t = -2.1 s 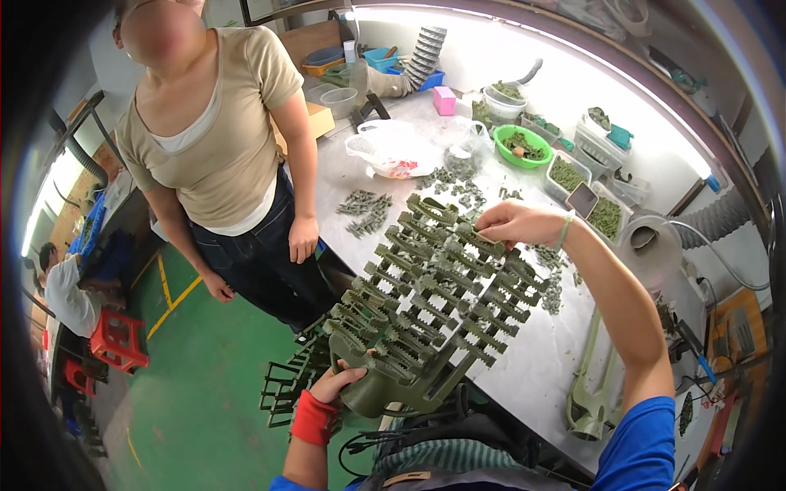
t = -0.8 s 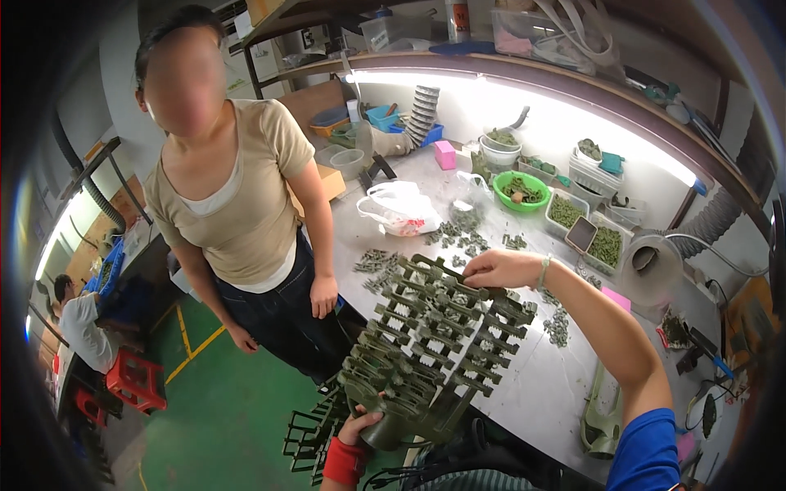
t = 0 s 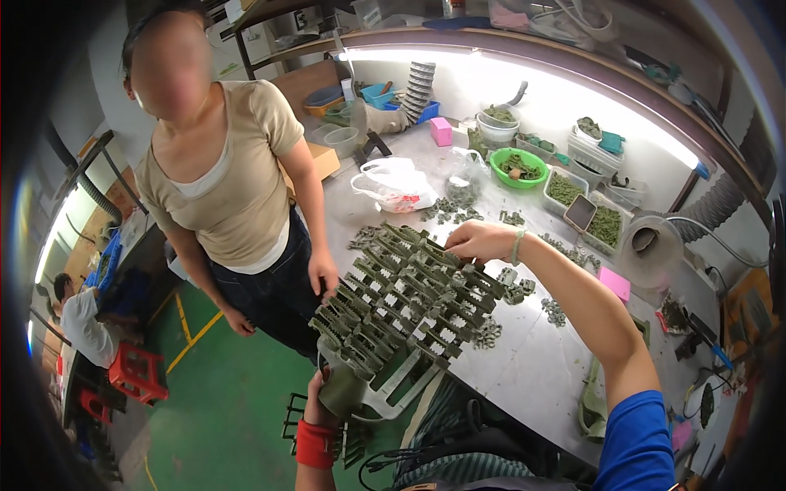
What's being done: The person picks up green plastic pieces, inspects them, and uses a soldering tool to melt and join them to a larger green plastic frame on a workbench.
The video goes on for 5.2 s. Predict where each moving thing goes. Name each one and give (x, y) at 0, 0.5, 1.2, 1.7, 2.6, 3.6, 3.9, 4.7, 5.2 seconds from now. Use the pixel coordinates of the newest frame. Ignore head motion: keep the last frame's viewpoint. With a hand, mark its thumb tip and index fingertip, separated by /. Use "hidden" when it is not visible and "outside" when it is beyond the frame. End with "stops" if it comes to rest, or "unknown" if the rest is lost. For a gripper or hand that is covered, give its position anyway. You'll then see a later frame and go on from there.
green tree assembly with many attached parts: (403, 313) (400, 311) (392, 275) (385, 237) (317, 214) hidden hidden hidden hidden
bare green three-bar frame: (598, 393) (598, 393) (598, 393) (598, 393) (598, 393) (598, 393) (650, 357) (636, 369) (701, 350)
left hand: (316, 374)/(338, 365) (308, 373)/(328, 362) (287, 339)/(307, 331) (283, 290)/(309, 288) (467, 390)/(466, 361) (558, 427)/(565, 424) (550, 431)/(558, 427) (564, 430)/(572, 402) (641, 445)/(642, 392)
right hand: (449, 255)/(446, 259) (446, 253)/(444, 258) (541, 193)/(523, 184) (629, 433)/(623, 431) (559, 382)/(539, 375) (727, 352)/(719, 362) (726, 351)/(723, 349) (712, 371)/(709, 364) (701, 374)/(701, 366)

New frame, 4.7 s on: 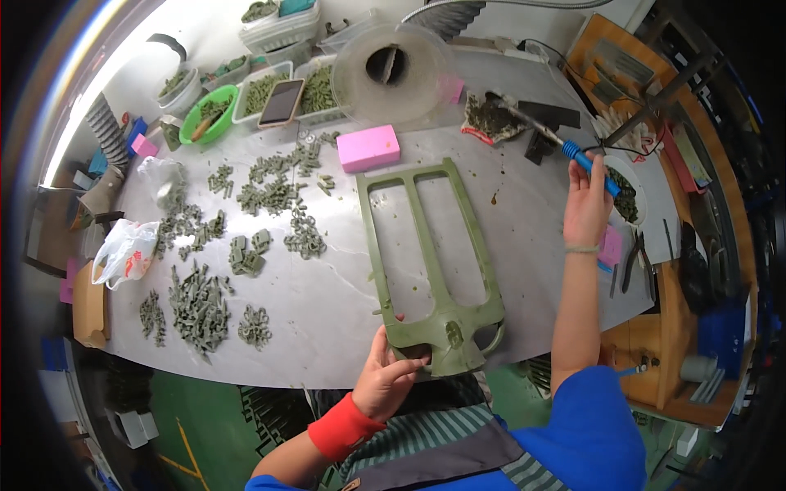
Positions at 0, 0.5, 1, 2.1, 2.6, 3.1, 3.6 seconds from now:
blue-handled soldering iron: (562, 144) (557, 149) (552, 153) (551, 159) (569, 196) (481, 351) (444, 371)
small green peg: hidden hidden hidden (336, 236) (361, 314) (364, 331) (389, 328)
left hand: (417, 366)/(410, 321) (471, 452)/(440, 336) (507, 330)/(486, 310) (337, 244)/(339, 232) (359, 318)/(363, 309) (363, 333)/(362, 326) (388, 331)/(387, 322)
right hand: (599, 163)/(590, 154) (584, 174)/(576, 163) (585, 177)/(577, 169) (587, 182)/(580, 175) (636, 214)/(621, 210) (572, 361)/(570, 345) (545, 380)/(525, 384)

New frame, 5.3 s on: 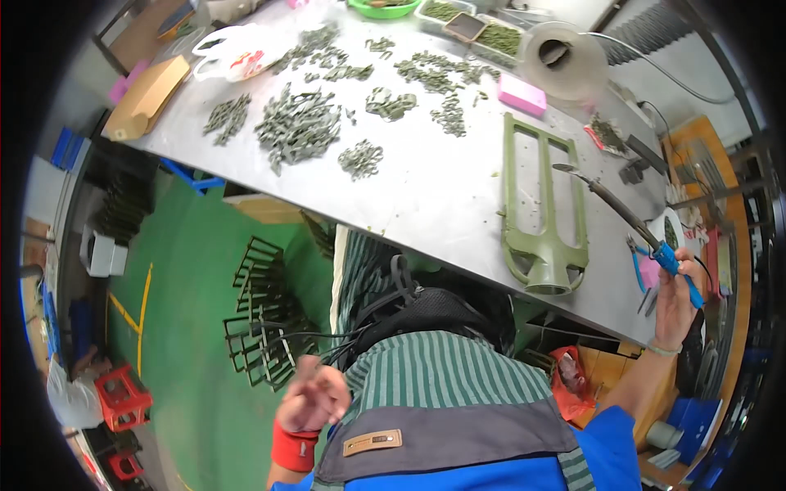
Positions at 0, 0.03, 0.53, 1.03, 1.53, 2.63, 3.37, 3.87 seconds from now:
blue-handled soldering iron: (641, 231) (643, 233) (654, 264) (661, 249) (656, 248) (655, 237) (654, 226) (664, 240)
left hand: (277, 400)/(312, 382) (255, 402)/(291, 370) (197, 431)/(206, 443) (327, 447)/(328, 444) (339, 424)/(329, 394) (361, 430)/(363, 412) (205, 447)/(224, 402) unknown
right hand: (678, 278)/(680, 270) (678, 280)/(679, 272) (680, 312)/(683, 307) (689, 312)/(690, 303) (684, 303)/(687, 291) (686, 295)/(687, 279) (686, 281)/(688, 268) (691, 301)/(693, 290)

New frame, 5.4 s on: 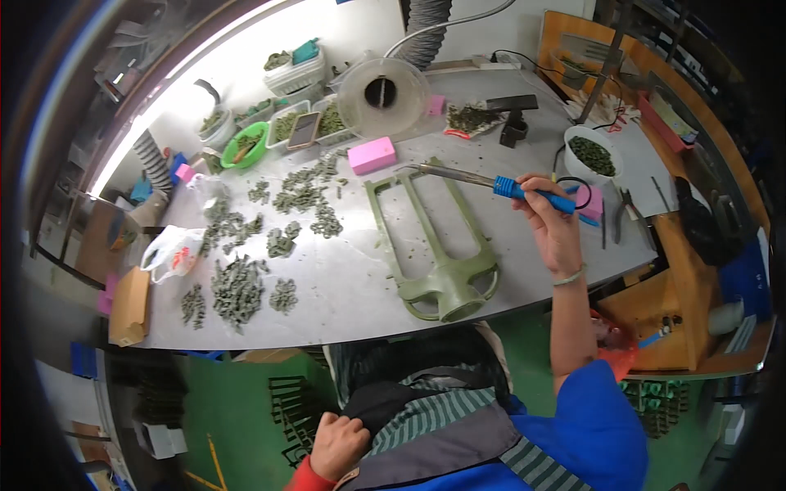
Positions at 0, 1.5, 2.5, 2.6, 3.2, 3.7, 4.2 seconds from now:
blue-handled soldering iron: (489, 183) (510, 170) (497, 176) (498, 176) (490, 177) (489, 183) (487, 183)
left hand: (361, 442)/(358, 445) (267, 284)/(260, 276) (266, 274)/(268, 264) (267, 269)/(269, 257) (286, 210)/(291, 202) (284, 219)/(284, 216) (289, 216)/(288, 208)
right hand: (534, 196)/(528, 189) (560, 168)/(549, 169) (546, 168)/(539, 171) (543, 167)/(538, 171) (538, 166)/(533, 172) (538, 173)/(530, 178) (535, 173)/(527, 176)

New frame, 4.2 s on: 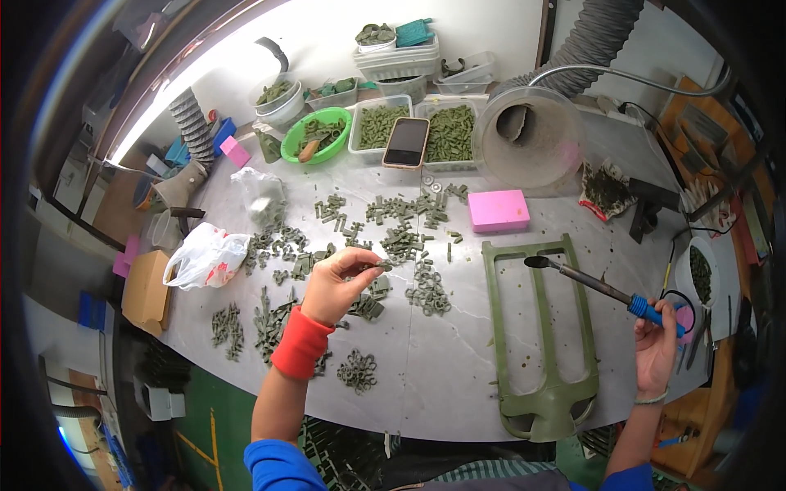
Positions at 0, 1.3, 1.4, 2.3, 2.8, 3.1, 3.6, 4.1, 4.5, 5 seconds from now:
small green fitting: (383, 266) (387, 270) (384, 274) (408, 223) hidden hidden hidden hidden hidden hidden
small green peg: hidden hidden hidden hidden hidden (454, 241) (473, 278) (463, 283) stops
left hand: (377, 273)/(377, 261) (383, 270)/(378, 262) (381, 272)/(376, 266) (418, 223)/(416, 219) (448, 237)/(452, 232) (449, 247)/(454, 237) (471, 284)/(474, 279) (461, 288)/(462, 281) (464, 290)/(464, 279) (421, 356)/(413, 346)

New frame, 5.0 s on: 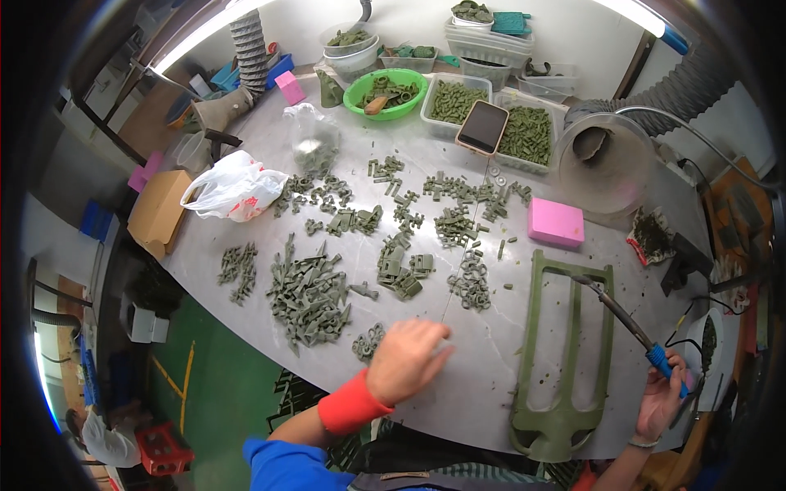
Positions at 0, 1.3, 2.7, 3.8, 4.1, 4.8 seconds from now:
blue-handled soldering iron: (643, 340) (643, 344) (644, 348) (638, 342) (629, 326) (602, 312)
small green peg: (508, 286) (508, 286) (508, 286) (508, 286) (507, 284) (529, 267)
blocky green piece: (405, 285) (401, 285) (403, 310) (410, 302) stops
left hand: (447, 349)/(443, 337) (404, 298)/(383, 266) (407, 322)/(400, 300) (492, 285)/(497, 277) (499, 291)/(501, 282) (523, 271)/(525, 267)
right hand: (677, 370)/(672, 363) (677, 372)/(672, 366) (678, 375)/(673, 368) (673, 372)/(669, 365) (663, 358)/(659, 354) (633, 345)/(634, 337)

